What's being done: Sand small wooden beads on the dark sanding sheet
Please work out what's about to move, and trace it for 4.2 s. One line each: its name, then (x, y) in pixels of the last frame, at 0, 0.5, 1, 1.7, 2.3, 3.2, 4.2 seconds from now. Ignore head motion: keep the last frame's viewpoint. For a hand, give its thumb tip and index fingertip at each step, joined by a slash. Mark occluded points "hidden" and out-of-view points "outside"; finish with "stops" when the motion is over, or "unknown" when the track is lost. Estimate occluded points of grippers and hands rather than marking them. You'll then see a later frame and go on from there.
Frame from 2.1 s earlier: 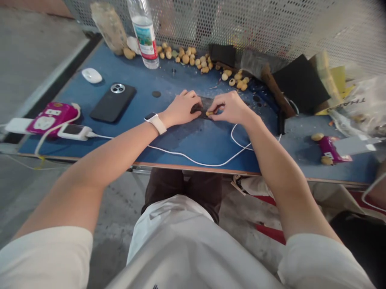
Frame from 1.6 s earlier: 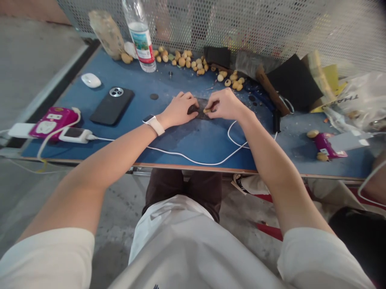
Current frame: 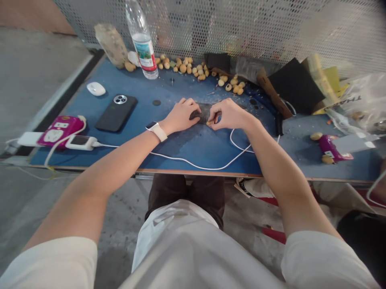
small wooden bead: (210, 123) (210, 113) (205, 121) (211, 113) (207, 107) (203, 118) (206, 117)
right hand: (205, 125)/(209, 122) (207, 118)/(209, 116) (205, 122)/(204, 120) (209, 117)/(207, 116) (204, 109)/(204, 108) (201, 118)/(198, 120) (204, 120)/(203, 122)

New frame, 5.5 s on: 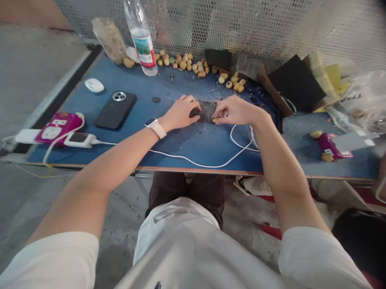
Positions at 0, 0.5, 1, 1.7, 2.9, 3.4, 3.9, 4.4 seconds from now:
small wooden bead: (215, 120) (220, 98) (219, 101) (220, 109) (222, 108) (221, 107) (220, 108) hidden
small worn dark sanding sheet: (204, 112) (205, 112) (202, 111) (203, 110) (203, 109) (203, 109) (202, 109) (186, 97)
left hand: (199, 118)/(200, 112) (198, 118)/(199, 113) (200, 128)/(201, 100) (200, 124)/(198, 98) (190, 107)/(195, 97) (193, 107)/(196, 98) (188, 107)/(194, 98) (179, 92)/(184, 79)
right hand: (211, 124)/(210, 122) (212, 105)/(215, 94) (212, 106)/(217, 97) (217, 108)/(216, 107) (216, 93)/(221, 101) (212, 102)/(212, 81) (213, 101)/(210, 81) (211, 106)/(210, 102)

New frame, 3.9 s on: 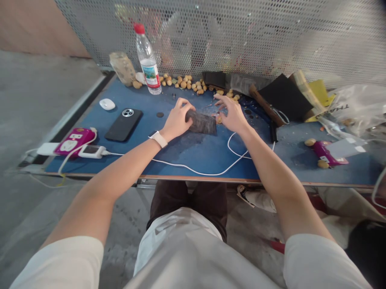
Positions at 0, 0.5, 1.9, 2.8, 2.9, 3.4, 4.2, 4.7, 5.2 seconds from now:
small worn dark sanding sheet: (201, 122) (187, 113) (196, 93) (235, 67) (231, 80) stops
left hand: (189, 120)/(195, 112) (181, 107)/(185, 96) (188, 96)/(182, 79) (186, 117)/(191, 107) (187, 119)/(191, 109) (186, 114)/(192, 114) (164, 114)/(162, 112) (162, 110)/(165, 99) (168, 113)/(170, 101)
right hand: (211, 114)/(208, 97) (210, 119)/(210, 114) (207, 109)/(208, 101) (222, 92)/(221, 97) (218, 100)/(219, 102) (210, 111)/(215, 81) (214, 120)/(215, 120) (213, 118)/(213, 115) (266, 110)/(265, 106)

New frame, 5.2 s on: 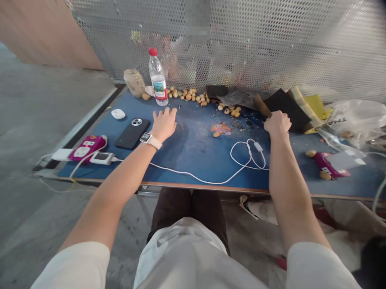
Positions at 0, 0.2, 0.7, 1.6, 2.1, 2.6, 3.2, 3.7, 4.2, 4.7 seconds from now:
black and brown sandpaper sheets: (282, 107) (273, 100) (239, 98) (207, 94) stops
yellow and brown sandpaper sheets: (311, 108) (311, 108) (311, 108) (308, 106) (343, 50) (241, 96) stops
black smartphone: (133, 133) (133, 133) (133, 133) (133, 133) (133, 133) (133, 133) (133, 133) (133, 133) (133, 133) (142, 128)
left hand: (173, 122)/(175, 112) (174, 123)/(176, 113) (175, 123)/(178, 112) (175, 124)/(180, 113) (175, 123)/(181, 114) (175, 123)/(180, 115) (175, 123)/(180, 116) (175, 124)/(175, 115) (161, 127)/(154, 115) (148, 127)/(135, 112)
right hand: (267, 121)/(266, 117) (264, 114)/(260, 114) (240, 115)/(239, 108) (291, 111)/(293, 109) (302, 95)/(300, 90) (256, 118)/(254, 110) (252, 110)/(249, 103) (238, 117)/(231, 110) (228, 122)/(221, 117) (227, 122)/(219, 117)

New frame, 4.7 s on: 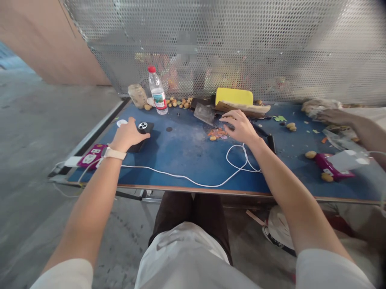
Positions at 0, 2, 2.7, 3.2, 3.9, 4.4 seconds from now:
black smartphone: (141, 136) (280, 143) (281, 146) (279, 148) (274, 150) (272, 150)
left hand: (150, 135)/(138, 121) (183, 126)/(185, 120) (183, 127)/(184, 122) (185, 131)/(185, 126) (190, 134)/(189, 130) (189, 132)/(187, 128)
right hand: (224, 126)/(216, 122) (274, 140)/(282, 144) (280, 141)/(285, 146) (271, 153)/(277, 148) (267, 153)/(279, 146) (270, 155)/(278, 144)

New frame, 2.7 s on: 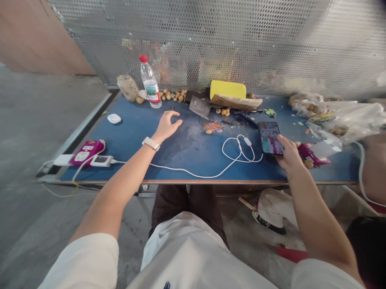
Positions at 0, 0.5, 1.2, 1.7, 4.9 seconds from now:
black smartphone: (271, 138) (269, 140) (264, 142) stops
left hand: (178, 121)/(179, 116) (180, 126)/(180, 121) (185, 128)/(184, 124) (184, 126)/(182, 123) (182, 126)/(181, 122)
right hand: (270, 133)/(274, 138) (261, 145)/(267, 140) (258, 145)/(268, 138) (261, 146)/(267, 137) (267, 143)/(268, 134)

